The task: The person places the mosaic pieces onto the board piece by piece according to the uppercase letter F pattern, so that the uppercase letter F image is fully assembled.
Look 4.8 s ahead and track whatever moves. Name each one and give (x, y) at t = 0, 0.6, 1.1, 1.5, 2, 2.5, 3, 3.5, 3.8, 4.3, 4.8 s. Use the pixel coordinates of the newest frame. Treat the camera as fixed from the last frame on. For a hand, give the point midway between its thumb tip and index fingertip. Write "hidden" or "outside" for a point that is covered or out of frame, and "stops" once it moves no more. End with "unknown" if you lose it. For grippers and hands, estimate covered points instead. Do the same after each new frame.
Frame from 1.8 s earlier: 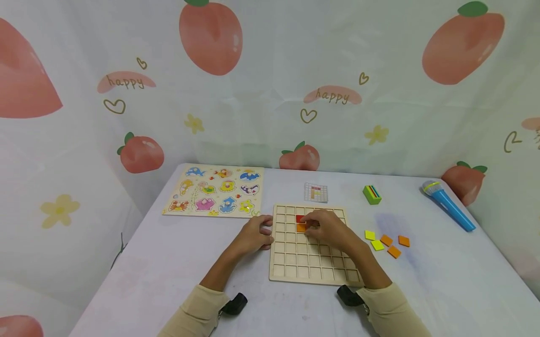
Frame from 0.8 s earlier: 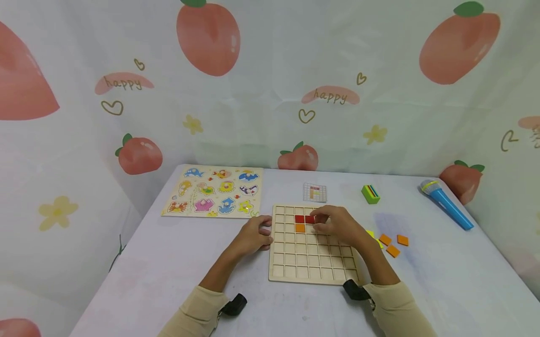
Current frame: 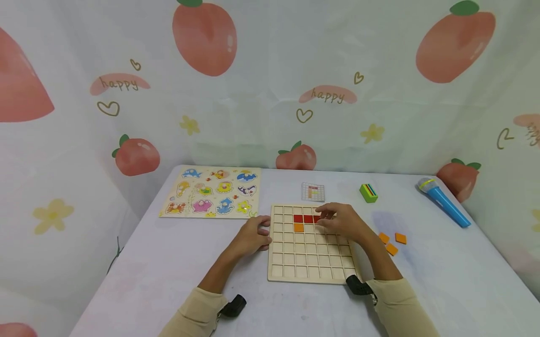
orange square tile: (401, 239) (401, 239) (401, 239) (401, 238) (401, 238) (400, 239) (400, 239) (383, 235) (370, 234) (350, 234) (329, 234)
right hand: (316, 219) (340, 222) (367, 232) (384, 237) (396, 242) (400, 243) (401, 244) (383, 240) (368, 238) (349, 237) (327, 237)

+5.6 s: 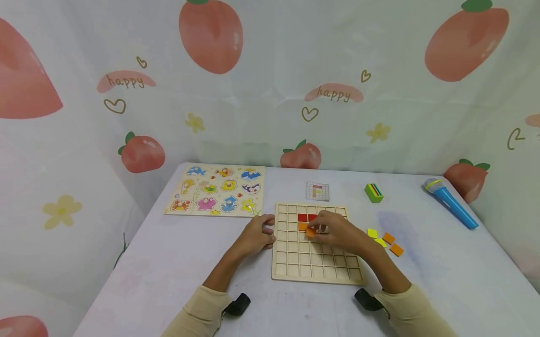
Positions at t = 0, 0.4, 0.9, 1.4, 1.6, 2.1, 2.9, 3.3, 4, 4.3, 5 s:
right hand: (307, 237) (303, 239) (301, 240) (301, 239) (303, 238) (326, 235) (365, 239) (375, 238) (388, 245) (393, 246) (398, 248)

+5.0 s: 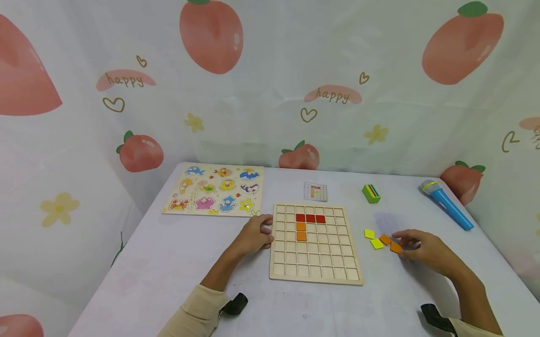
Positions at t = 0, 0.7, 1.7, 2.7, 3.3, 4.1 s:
orange square tile: (396, 247) (396, 245) (360, 240) (326, 243) (313, 242) (304, 245)
right hand: (395, 248) (395, 246) (358, 242) (323, 245) (309, 246) (301, 247)

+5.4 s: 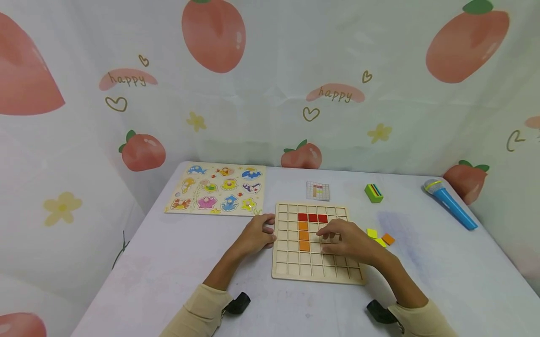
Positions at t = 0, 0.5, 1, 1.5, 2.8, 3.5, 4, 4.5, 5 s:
orange square tile: (388, 240) hidden hidden hidden (388, 240) (389, 239) (383, 237) (366, 236) (347, 239)
right hand: (318, 245) (340, 243) (356, 237) (375, 234) (384, 240) (386, 242) (380, 240) (361, 240) (344, 242)

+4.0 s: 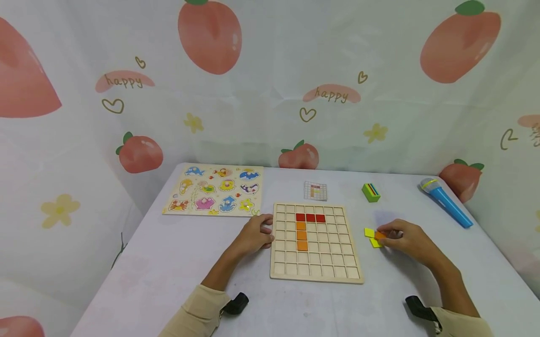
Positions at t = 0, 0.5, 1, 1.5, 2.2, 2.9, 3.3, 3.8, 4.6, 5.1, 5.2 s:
orange square tile: (380, 236) (363, 235) (344, 238) (326, 242) (311, 247) (303, 253) stops
right hand: (377, 239) (359, 239) (341, 241) (323, 245) (307, 252) (297, 258) (296, 259) (297, 258) (318, 242) (334, 232) (337, 230)

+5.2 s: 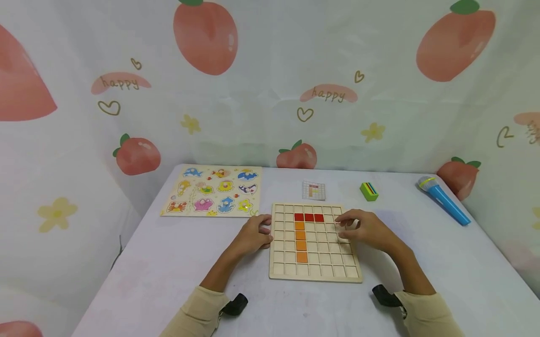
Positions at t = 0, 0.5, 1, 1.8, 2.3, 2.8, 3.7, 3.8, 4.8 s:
yellow square tile: hidden hidden (367, 230) (369, 227) (367, 226) (355, 225) (333, 227) (330, 228) (314, 237)
right hand: (336, 230) (354, 227) (361, 229) (368, 230) (365, 228) (353, 227) (333, 228) (330, 230) (313, 239)

